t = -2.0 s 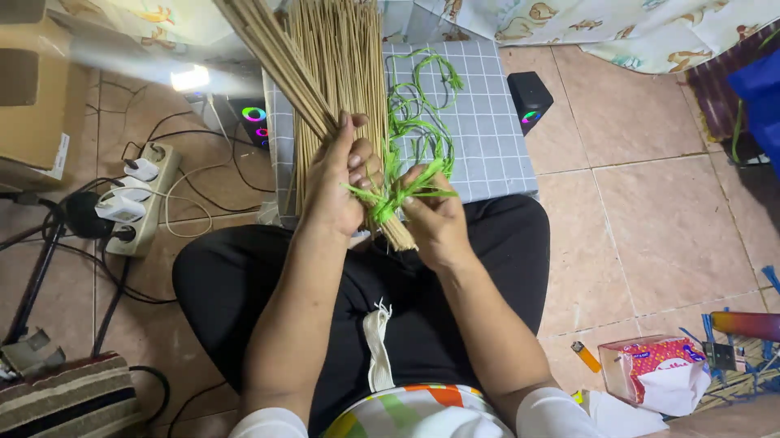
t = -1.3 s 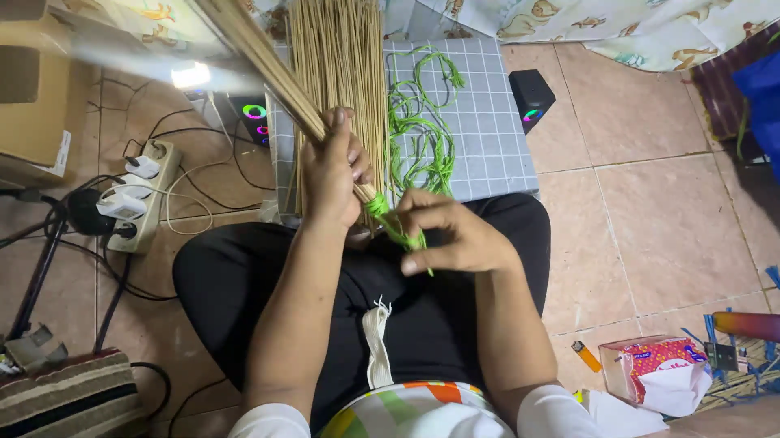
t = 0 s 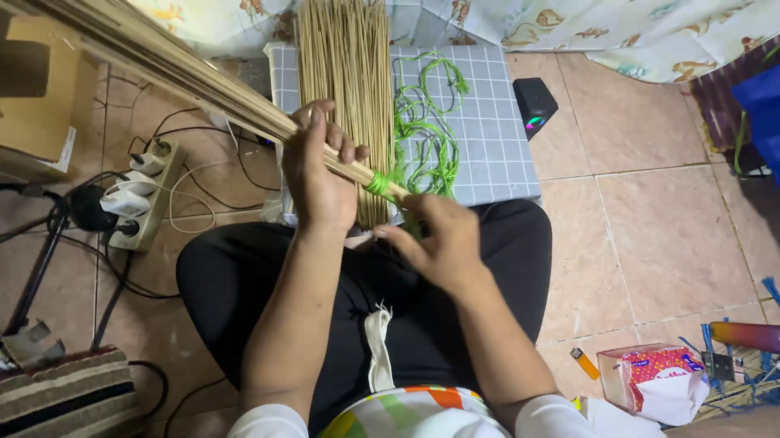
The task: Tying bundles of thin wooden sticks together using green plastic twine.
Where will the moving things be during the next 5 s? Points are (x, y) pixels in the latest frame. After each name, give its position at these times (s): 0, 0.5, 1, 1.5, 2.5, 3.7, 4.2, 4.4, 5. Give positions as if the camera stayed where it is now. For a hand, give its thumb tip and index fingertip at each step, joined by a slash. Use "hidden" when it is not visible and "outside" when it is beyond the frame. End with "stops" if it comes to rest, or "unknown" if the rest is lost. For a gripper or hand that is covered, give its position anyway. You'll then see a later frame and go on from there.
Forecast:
bundle of thin wooden sticks: (238, 103) (239, 100) (221, 96) (211, 103) (197, 130) (196, 122) (184, 133) (184, 140) (192, 126)
green plastic twine piece: (385, 190) (378, 191) (387, 195) (415, 182) (406, 192) (397, 200) (433, 178) (426, 193) (482, 210)
left hand: (313, 113)/(327, 103) (312, 113)/(328, 108) (312, 117)/(325, 111) (279, 114)/(296, 125) (235, 118)/(256, 127) (246, 115)/(272, 125) (224, 117)/(246, 125) (225, 119)/(245, 124) (238, 115)/(262, 125)
right hand: (377, 232)/(404, 205) (451, 170)/(435, 166) (393, 202)/(395, 182) (474, 171)/(463, 185) (484, 195)/(500, 219) (426, 222)/(426, 217) (545, 166)/(533, 178) (549, 165)/(543, 175) (566, 151)/(564, 155)

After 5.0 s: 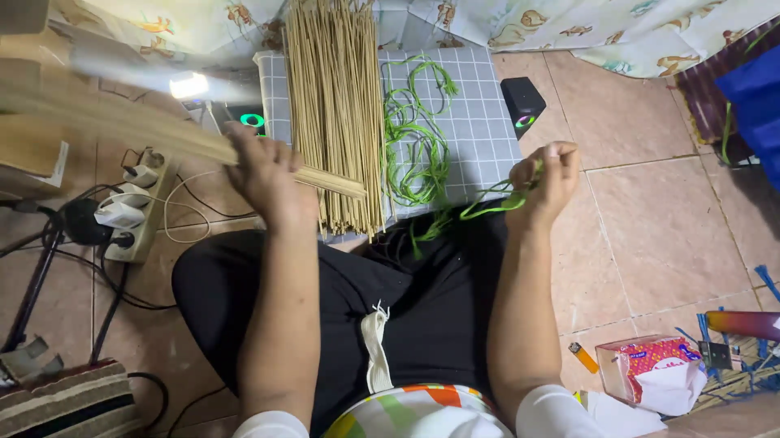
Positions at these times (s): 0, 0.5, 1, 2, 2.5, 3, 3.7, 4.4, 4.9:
bundle of thin wooden sticks: (183, 137) (356, 118) (279, 130) hidden hidden hidden hidden hidden hidden
green plastic twine piece: (475, 209) (452, 235) (450, 234) (452, 234) (453, 233) (453, 233) (453, 231) (513, 151) (446, 194)
left hand: (228, 125)/(253, 134) (370, 152)/(378, 151) (284, 156)/(273, 167) (290, 143)/(275, 124) (317, 120)/(280, 107) (298, 127)/(297, 126) (319, 85)/(302, 98) (407, 202)/(425, 197) (426, 181)/(431, 180)
right hand: (555, 148)/(554, 151) (404, 253)/(412, 255) (395, 263)/(412, 249) (393, 260)/(405, 246) (393, 259)/(402, 241) (392, 260)/(403, 240) (391, 257)/(403, 238) outside (419, 210)/(432, 159)

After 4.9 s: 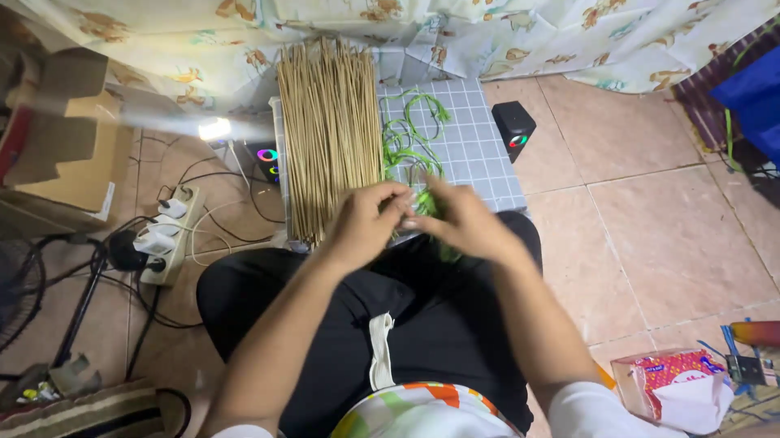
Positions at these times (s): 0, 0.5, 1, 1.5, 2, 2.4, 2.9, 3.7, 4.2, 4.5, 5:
green plastic twine piece: (429, 213) (433, 94) (445, 139) stops
handful of thin wooden sticks: hidden hidden hidden hidden hidden hidden (293, 153) (287, 157) (283, 164) (374, 153) (245, 94)
left hand: (410, 202)/(414, 200) (305, 143)/(295, 137) (307, 163)/(294, 153) (287, 189)/(273, 184) (294, 184)/(280, 189) (299, 181)/(287, 178) (292, 180)/(288, 177) (298, 163)/(288, 172) (317, 189)/(311, 188) (370, 231)/(364, 231) (296, 119)/(291, 96)
right hand: (408, 230)/(417, 182) (430, 110)/(448, 103) (457, 144)/(454, 122) (398, 262)/(394, 265) (410, 244)/(411, 244) (332, 216)/(327, 194) (299, 233)/(310, 204) (306, 229)/(313, 203) (319, 221)/(312, 198) (363, 179)/(360, 133) (425, 113)/(422, 90)

